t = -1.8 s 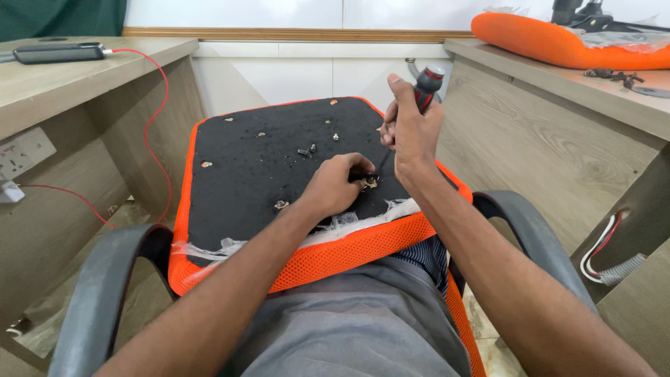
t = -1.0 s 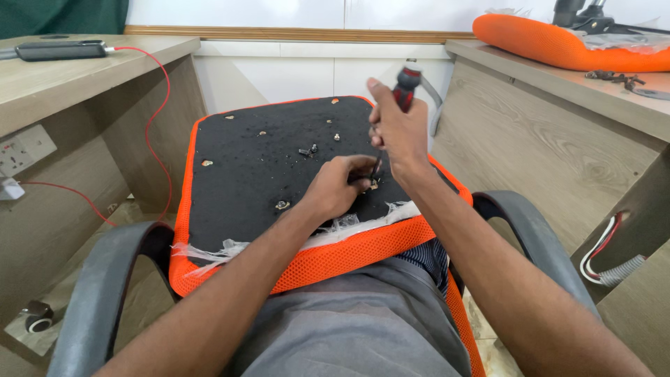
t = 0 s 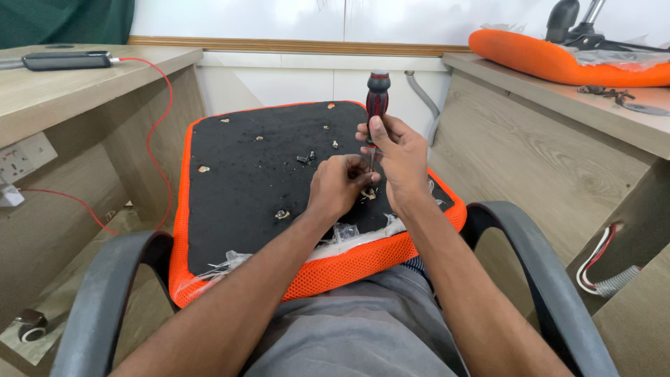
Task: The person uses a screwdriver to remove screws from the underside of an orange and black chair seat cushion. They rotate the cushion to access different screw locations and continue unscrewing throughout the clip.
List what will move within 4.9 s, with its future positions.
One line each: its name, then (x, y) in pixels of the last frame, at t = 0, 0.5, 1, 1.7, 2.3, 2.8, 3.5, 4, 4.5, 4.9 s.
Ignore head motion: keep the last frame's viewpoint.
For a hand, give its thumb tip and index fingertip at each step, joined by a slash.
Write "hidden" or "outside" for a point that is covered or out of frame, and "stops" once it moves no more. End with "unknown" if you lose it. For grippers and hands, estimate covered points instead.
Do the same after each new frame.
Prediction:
right hand: (373, 118)/(365, 118) (374, 128)/(377, 120) (373, 129)/(375, 124) (378, 125)/(372, 120) (377, 128)/(376, 114) (374, 130)/(372, 114) (369, 132)/(370, 116) (359, 136)/(370, 119) (369, 131)/(375, 116) (370, 136)/(379, 117)

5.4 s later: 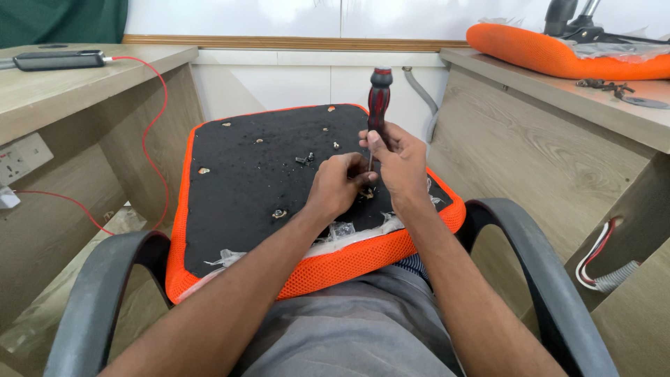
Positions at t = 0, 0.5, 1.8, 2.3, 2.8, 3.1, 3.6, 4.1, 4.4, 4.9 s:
left hand: (374, 177)/(365, 175) (371, 175)/(368, 170) (374, 175)/(371, 169) (373, 174)/(375, 165) (372, 174)/(369, 167) (370, 167)/(376, 163) (375, 174)/(370, 167) stops
right hand: (369, 134)/(365, 126) (360, 144)/(365, 132) (379, 125)/(387, 116) (381, 129)/(386, 122) (370, 130)/(377, 119) (379, 131)/(380, 122) (373, 127)/(373, 128) (367, 129)/(376, 114) (374, 131)/(375, 116) (369, 126)/(373, 117)

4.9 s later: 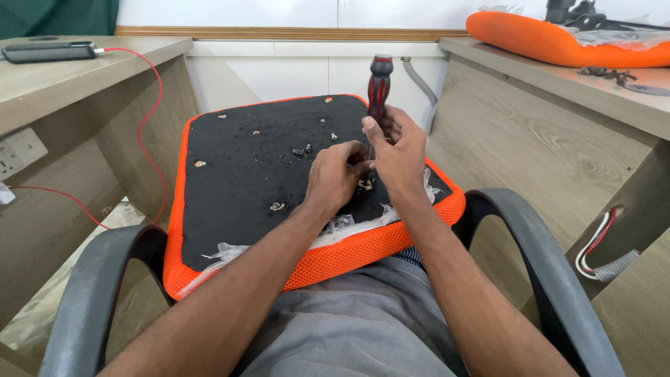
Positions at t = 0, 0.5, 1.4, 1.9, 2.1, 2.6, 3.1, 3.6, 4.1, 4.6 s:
right hand: (368, 119)/(372, 110) (366, 122)/(370, 114) (365, 119)/(369, 111) (375, 120)/(375, 109) (365, 123)/(374, 113) (365, 127)/(373, 110) (369, 127)/(384, 108) (368, 125)/(378, 104) (369, 122)/(382, 105) (375, 124)/(385, 110)

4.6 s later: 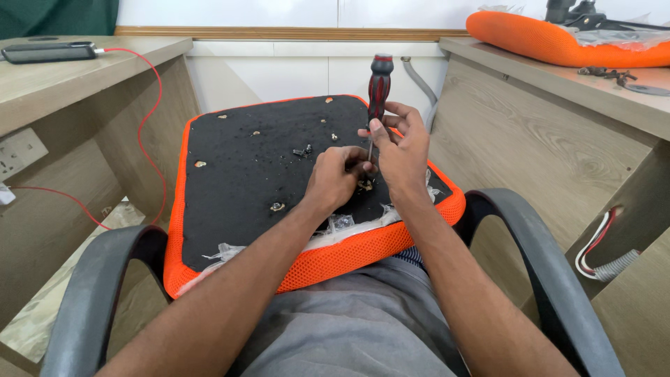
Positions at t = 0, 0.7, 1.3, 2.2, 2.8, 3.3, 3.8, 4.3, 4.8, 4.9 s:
right hand: (374, 122)/(384, 108) (375, 124)/(378, 111) (362, 120)/(381, 119) (367, 123)/(380, 112) (360, 129)/(371, 117) (365, 128)/(369, 123) (363, 125)/(368, 117) (385, 114)/(370, 112) (373, 120)/(370, 111) (369, 118)/(367, 109)

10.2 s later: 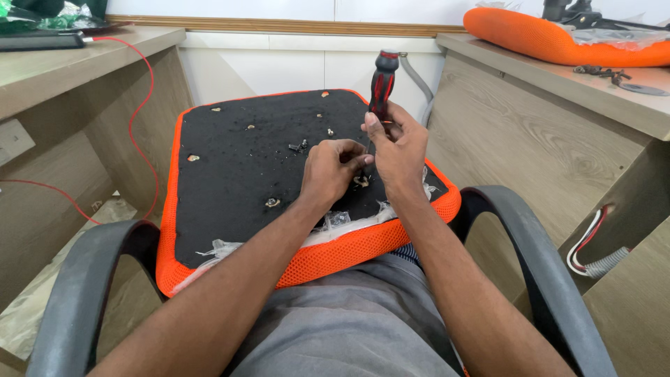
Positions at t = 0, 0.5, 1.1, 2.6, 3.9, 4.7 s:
orange and black seat cushion: (292, 177) (292, 177) (292, 177) (292, 177) (302, 167) (323, 163)
red and black screwdriver: (378, 105) (385, 103) (438, 115) (410, 110) (423, 103) (386, 154)
small dark screw: (362, 173) (362, 172) (359, 170) (309, 141) stops
left hand: (371, 160)/(364, 153) (369, 183)/(357, 167) (361, 159)/(353, 162) (258, 159)/(256, 154) (214, 169)/(199, 185) (241, 154)/(208, 169)
right hand: (367, 115)/(371, 106) (374, 108)/(377, 101) (420, 110)/(437, 107) (398, 105)/(398, 108) (418, 119)/(421, 125) (364, 140)/(368, 155)

